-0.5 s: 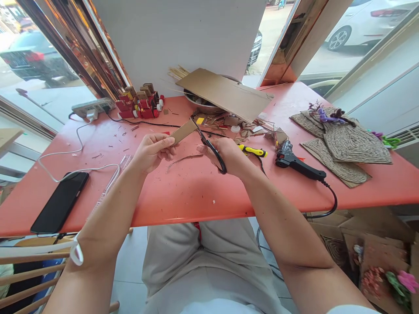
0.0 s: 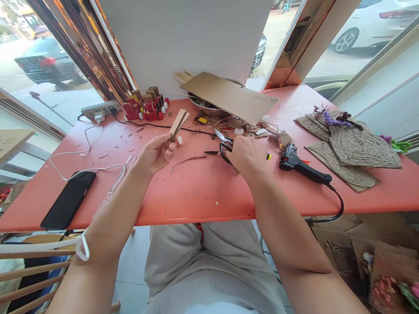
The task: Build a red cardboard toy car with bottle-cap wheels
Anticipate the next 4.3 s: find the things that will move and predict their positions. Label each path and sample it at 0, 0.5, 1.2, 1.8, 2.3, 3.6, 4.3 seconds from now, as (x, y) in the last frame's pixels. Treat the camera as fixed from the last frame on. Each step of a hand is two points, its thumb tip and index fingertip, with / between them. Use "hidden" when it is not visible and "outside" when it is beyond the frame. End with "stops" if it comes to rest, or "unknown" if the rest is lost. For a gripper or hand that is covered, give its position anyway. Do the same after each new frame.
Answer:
yellow and brown cardboard strip: (179, 125) (193, 130) (196, 144) (193, 150) (191, 150) (186, 149) (184, 147)
short brown cardboard piece: (175, 126) (189, 134) (190, 158) hidden hidden (187, 150) (187, 150)
left hand: (179, 129)/(172, 140) (195, 142)/(186, 152) (192, 143)/(185, 148) (191, 148)/(188, 146) (190, 146)/(186, 145) (184, 147)/(181, 147) (184, 144)/(179, 144)
right hand: (224, 152)/(227, 151) (193, 125)/(197, 136) (196, 141)/(195, 139) (193, 148)/(193, 147) (191, 145)/(193, 147) (186, 145)/(192, 148) (183, 145)/(184, 145)

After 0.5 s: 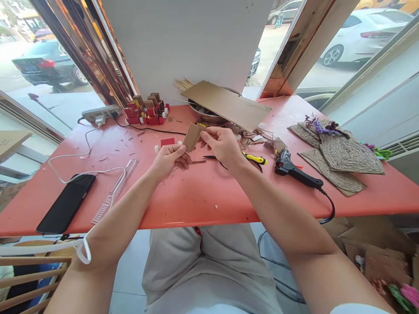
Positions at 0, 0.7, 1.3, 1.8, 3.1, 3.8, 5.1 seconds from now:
yellow and brown cardboard strip: (194, 135) (196, 149) (193, 154) (191, 154) (186, 153) stops
short brown cardboard piece: (191, 140) (190, 162) hidden hidden (186, 150) stops
left hand: (196, 147)/(187, 156) (193, 148)/(185, 153) (191, 153)/(188, 151) (191, 151)/(186, 150) (184, 151)/(181, 151) (184, 149)/(179, 148) (181, 134)/(183, 154)
right hand: (194, 130)/(197, 141) (196, 146)/(195, 144) (193, 153)/(193, 152) (191, 150)/(193, 151) (186, 149)/(192, 152) (183, 150)/(185, 150) (178, 145)/(187, 146)

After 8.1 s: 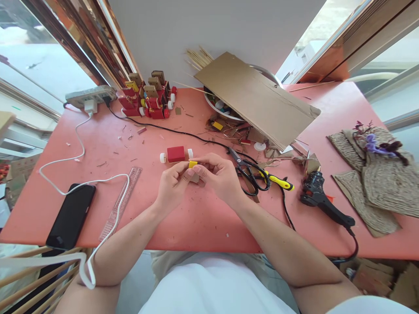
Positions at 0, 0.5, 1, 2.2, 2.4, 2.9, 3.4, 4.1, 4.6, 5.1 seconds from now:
yellow and brown cardboard strip: (194, 170) (195, 170) (192, 168) (195, 164) (195, 166) (194, 170) (197, 170) (196, 172) (195, 176) (189, 180)
left hand: (204, 166)/(204, 172) (208, 168)/(197, 175) (205, 172)/(195, 174) (196, 168)/(190, 167) (196, 169)/(191, 168) (193, 171)/(182, 169) (198, 173)/(185, 171) (209, 178)/(195, 178) (208, 179)/(192, 186) (188, 168)/(190, 180)
right hand: (187, 164)/(186, 166) (192, 166)/(201, 173) (191, 164)/(204, 178) (188, 171)/(191, 164) (190, 170)/(191, 169) (181, 189)/(179, 166) (188, 187)/(185, 167) (200, 173)/(192, 171) (201, 173)/(195, 180) (183, 186)/(192, 195)

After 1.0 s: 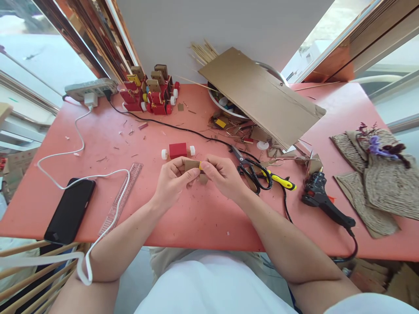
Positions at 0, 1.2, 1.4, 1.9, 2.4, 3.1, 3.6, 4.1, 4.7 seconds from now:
yellow and brown cardboard strip: (194, 165) (197, 161) (197, 163) (196, 167) (199, 167) (199, 169) (197, 173) (191, 177) (195, 171)
left hand: (208, 169)/(197, 171) (198, 165)/(192, 164) (198, 166)/(193, 165) (195, 168)/(184, 166) (201, 170)/(187, 168) (213, 175)/(197, 175) (211, 176)/(194, 183) (191, 164)/(192, 177) (200, 165)/(209, 168)
right hand: (194, 161)/(206, 176) (190, 167)/(193, 161) (192, 167)/(193, 166) (182, 186)/(181, 163) (190, 184)/(187, 164) (203, 170)/(194, 168) (204, 170)/(196, 177) (185, 183)/(194, 192) (198, 165)/(202, 179)

